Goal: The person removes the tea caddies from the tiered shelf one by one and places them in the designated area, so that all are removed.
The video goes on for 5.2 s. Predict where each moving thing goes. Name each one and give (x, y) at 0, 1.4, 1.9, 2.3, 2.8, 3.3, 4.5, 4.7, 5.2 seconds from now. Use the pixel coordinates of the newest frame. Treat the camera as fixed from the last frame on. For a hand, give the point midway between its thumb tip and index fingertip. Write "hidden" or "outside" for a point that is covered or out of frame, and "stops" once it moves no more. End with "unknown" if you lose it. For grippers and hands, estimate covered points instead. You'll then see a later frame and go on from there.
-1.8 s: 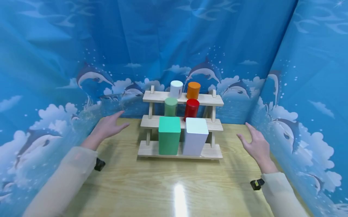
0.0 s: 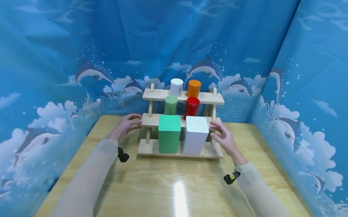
white square tea caddy: (196, 135) (198, 137) (201, 145) (199, 147) (194, 150) (185, 155) (154, 157) (151, 158) (146, 158)
right hand: (212, 128) (207, 132) (211, 140) (209, 143) (204, 149) (193, 153) (162, 157) (159, 157) (153, 157)

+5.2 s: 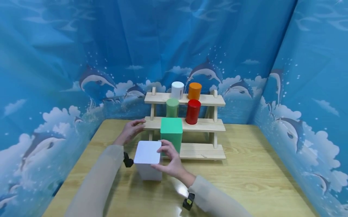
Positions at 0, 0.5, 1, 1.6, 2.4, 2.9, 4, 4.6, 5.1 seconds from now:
right hand: (155, 159) (152, 159) (152, 159) (155, 158) (165, 158) (174, 156) (181, 130) (177, 128) (175, 128)

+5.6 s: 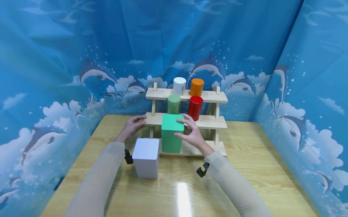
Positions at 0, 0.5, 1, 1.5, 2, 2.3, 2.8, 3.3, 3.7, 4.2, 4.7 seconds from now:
green square tea caddy: (172, 133) (176, 133) (178, 136) (180, 138) (180, 144) (179, 148) (176, 156) (173, 159) stops
right hand: (176, 127) (181, 129) (184, 132) (188, 136) (189, 142) (187, 147) (182, 154) (178, 156) (177, 157) (180, 153) (189, 146)

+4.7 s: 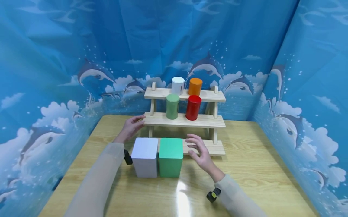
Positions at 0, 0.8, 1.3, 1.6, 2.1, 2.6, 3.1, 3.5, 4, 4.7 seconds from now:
red cylindrical tea caddy: (193, 107) (193, 107) (193, 107) (193, 107) (193, 107) (193, 107) (192, 107) (191, 108) (191, 109) (193, 119)
right hand: (187, 145) (195, 135) (196, 124) (196, 118) (197, 107) (194, 102) (191, 103) (192, 105) (192, 108) (198, 118)

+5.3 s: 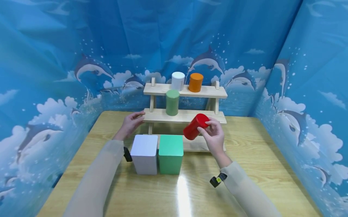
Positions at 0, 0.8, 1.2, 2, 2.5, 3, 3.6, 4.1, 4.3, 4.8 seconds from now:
red cylindrical tea caddy: (196, 127) (196, 147) (193, 153) (191, 160) stops
right hand: (203, 126) (201, 146) (198, 153) (195, 161) (196, 159) (199, 151) (199, 142) (197, 135) (197, 131) (194, 123)

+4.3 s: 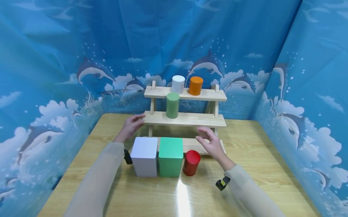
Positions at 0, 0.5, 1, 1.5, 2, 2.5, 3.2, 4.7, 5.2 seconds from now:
pale green cylindrical tea caddy: (172, 105) (172, 105) (172, 105) (172, 105) (172, 105) (173, 105) (174, 106) (182, 112) (183, 116)
right hand: (197, 134) (194, 126) (190, 119) (185, 111) (179, 105) (174, 102) (175, 102) (187, 108) (190, 112)

